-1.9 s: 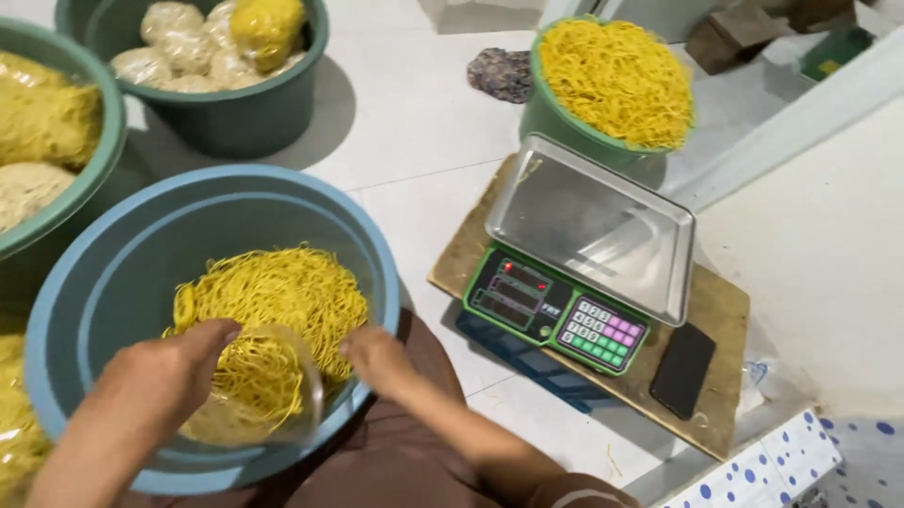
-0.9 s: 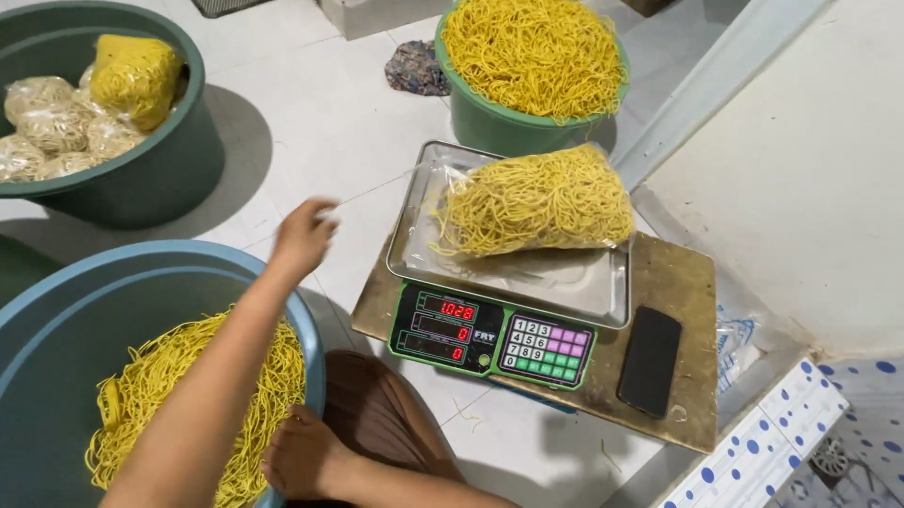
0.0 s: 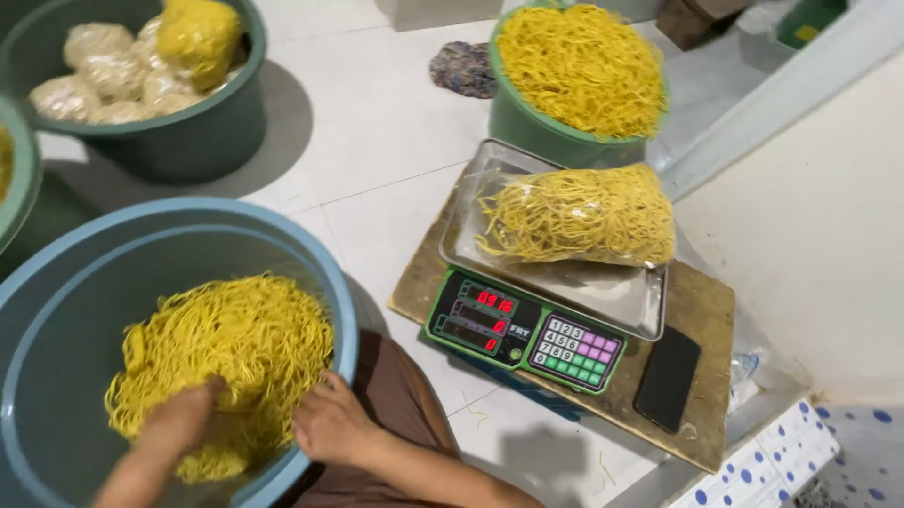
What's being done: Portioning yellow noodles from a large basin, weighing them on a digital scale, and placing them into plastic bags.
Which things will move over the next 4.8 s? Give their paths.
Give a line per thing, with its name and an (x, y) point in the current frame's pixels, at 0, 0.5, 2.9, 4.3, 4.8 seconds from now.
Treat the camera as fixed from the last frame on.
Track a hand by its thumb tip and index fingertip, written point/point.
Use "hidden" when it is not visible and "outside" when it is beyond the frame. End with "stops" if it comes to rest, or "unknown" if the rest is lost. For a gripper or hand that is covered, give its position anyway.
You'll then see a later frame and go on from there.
handful of yellow noodles: (229, 421) (42, 350) (630, 116) (572, 260) (592, 267)
left hand: (227, 430)/(216, 393) outside (261, 421)/(250, 411) (260, 420)/(247, 408) (266, 411)/(251, 361)
right hand: (296, 423)/(302, 429) (299, 417)/(303, 418) (806, 9)/(797, 9) (592, 250)/(584, 235) (391, 321)/(384, 319)

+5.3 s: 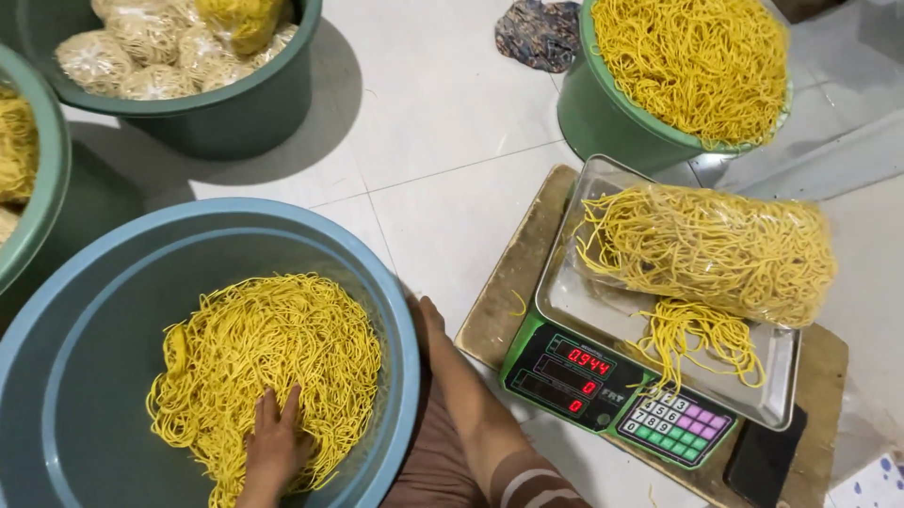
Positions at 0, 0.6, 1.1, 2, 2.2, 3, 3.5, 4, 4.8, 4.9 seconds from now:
small bunch of yellow noodle strands: hidden hidden hidden (215, 422) (215, 422) (118, 505) (11, 485) (271, 417) (776, 293) (741, 335)
left hand: (309, 442)/(295, 382) (311, 440)/(296, 381) (297, 448)/(292, 419) (169, 461)/(176, 421) (132, 486)/(145, 440) outside/(73, 490) outside (218, 479)/(240, 442) (274, 481)/(276, 461) (274, 481)/(276, 461)
right hand: (413, 294)/(408, 309) (425, 305)/(428, 306) (420, 340)/(417, 337) (264, 490)/(255, 411) (220, 452)/(242, 402) (98, 487)/outside (85, 465)/(78, 493) (247, 363)/(259, 379) (742, 292)/(745, 276) (737, 310)/(758, 280)

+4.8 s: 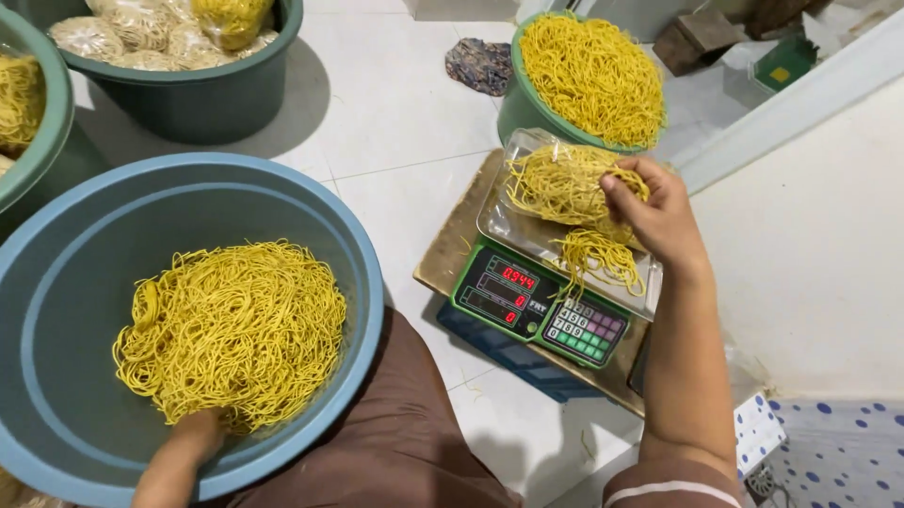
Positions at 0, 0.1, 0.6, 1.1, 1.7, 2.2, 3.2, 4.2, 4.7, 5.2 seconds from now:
small bunch of yellow noodle strands: (623, 186) (613, 235) (603, 264) hidden hidden hidden hidden hidden hidden hidden
small bunch of yellow noodle strands: hidden hidden hidden hidden hidden hidden (222, 312) (133, 269) (221, 299) (231, 311)
left hand: (228, 428)/(229, 413) (227, 429)/(229, 413) (220, 435)/(219, 417) (210, 437)/(216, 418) (216, 433)/(217, 416) (220, 426)/(222, 410) (187, 317)/(193, 302) (112, 309)/(105, 289) (265, 353)/(262, 352) (226, 312)/(237, 304)
right hand: (604, 187)/(606, 178) (610, 217)/(621, 194) (631, 256)/(639, 241) (612, 265)/(646, 280) (600, 274)/(597, 249) (629, 285)/(648, 260) (621, 277)/(626, 261) (193, 266)/(205, 277) (224, 293)/(221, 306) (256, 318)/(186, 273)

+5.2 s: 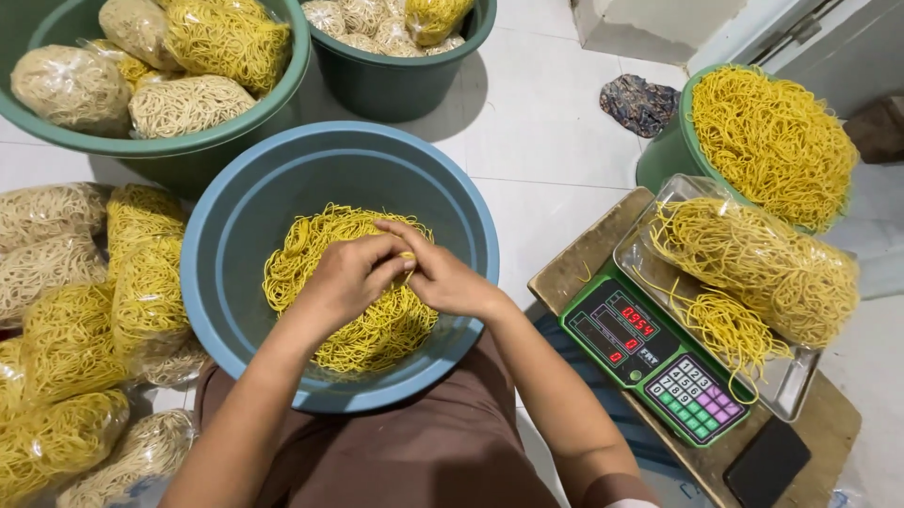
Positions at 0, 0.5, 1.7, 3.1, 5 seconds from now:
small bunch of yellow noodle strands: (405, 265) (413, 262) (737, 318) hidden hidden
small bunch of yellow noodle strands: hidden hidden hidden (357, 269) (817, 150)
left hand: (405, 265)/(414, 261) (401, 252)/(398, 239) (329, 360)/(329, 352) (348, 259)/(353, 251) (353, 335)/(356, 340)
right hand: (419, 278)/(382, 223) (401, 270)/(394, 275) (755, 330)/(771, 321) (611, 310)/(613, 295) outside

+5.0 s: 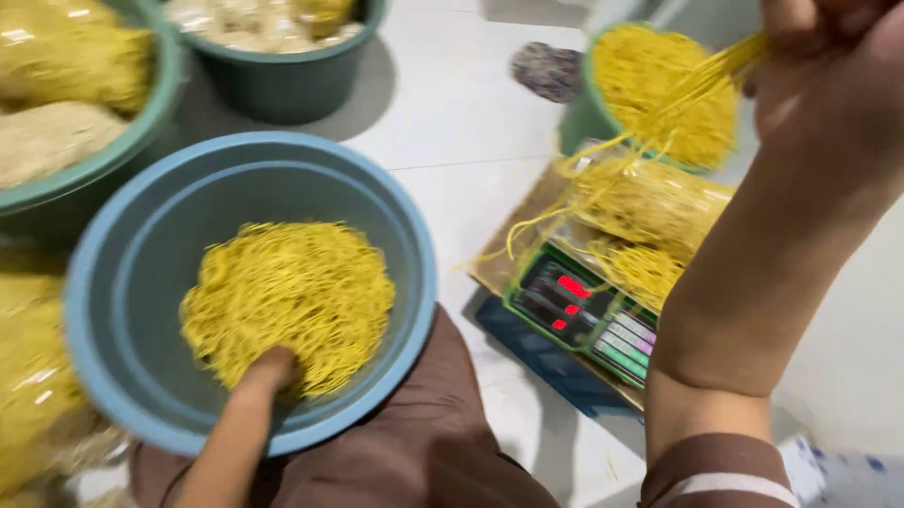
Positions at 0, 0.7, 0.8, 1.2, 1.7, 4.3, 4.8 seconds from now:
small bunch of yellow noodle strands: (671, 106) (669, 276) (647, 282) (647, 282) hidden hidden hidden
small bunch of yellow noodle strands: hidden hidden hidden hidden (279, 369) hidden (657, 254)
left hand: (293, 367)/(299, 370) (277, 390)/(272, 386) (275, 391)/(271, 387) (275, 392)/(271, 385) (288, 364)/(264, 368) (273, 350)/(274, 333) (276, 355)/(283, 336)
right hand: outside (705, 280)/(714, 252) (704, 294)/(713, 267) (718, 319)/(723, 296) (710, 311)/(715, 287) unknown

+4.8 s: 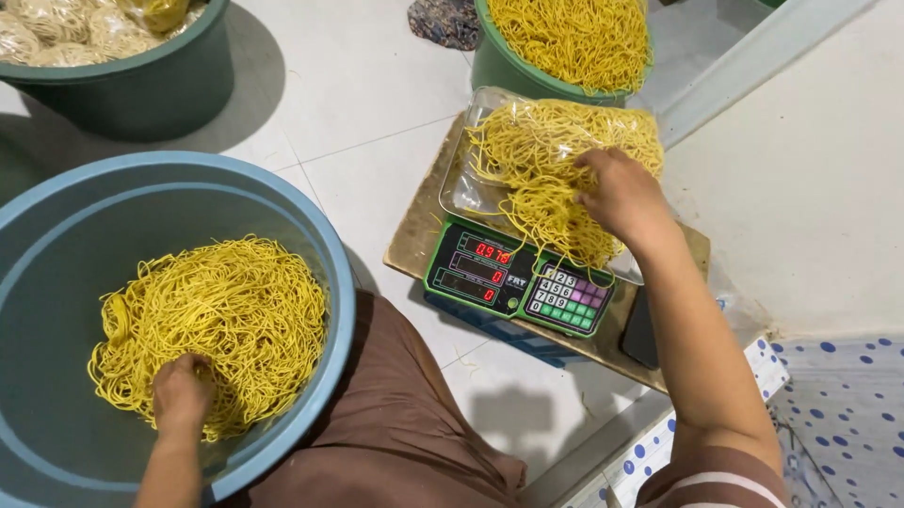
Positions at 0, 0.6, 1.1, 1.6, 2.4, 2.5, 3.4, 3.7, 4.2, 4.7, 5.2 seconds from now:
small bunch of yellow noodle strands: (568, 195) (563, 216) (555, 223) hidden hidden hidden hidden hidden hidden hidden hidden
single yellow noodle strand: hidden hidden hidden hidden hidden hidden hidden (171, 308) (194, 306) (239, 349) (465, 285)
left hand: (205, 384)/(210, 362) (206, 392)/(213, 364) (210, 389)/(214, 364) (210, 358)/(215, 362) (152, 349)/(145, 325) (152, 359)/(148, 337) (225, 343)/(232, 344) (165, 305)/(167, 299) (161, 282)/(170, 277) (206, 372)/(213, 314) (405, 312)/(391, 306)
right hand: (585, 200)/(581, 164) (579, 207)/(578, 188) (581, 231)/(584, 214) (567, 240)/(568, 223) (529, 217)/(546, 199) (570, 213)/(596, 212) (592, 217)/(598, 205) (489, 237)/(482, 216) (208, 350)/(191, 343) (219, 355)/(205, 371) (524, 271)/(514, 255)

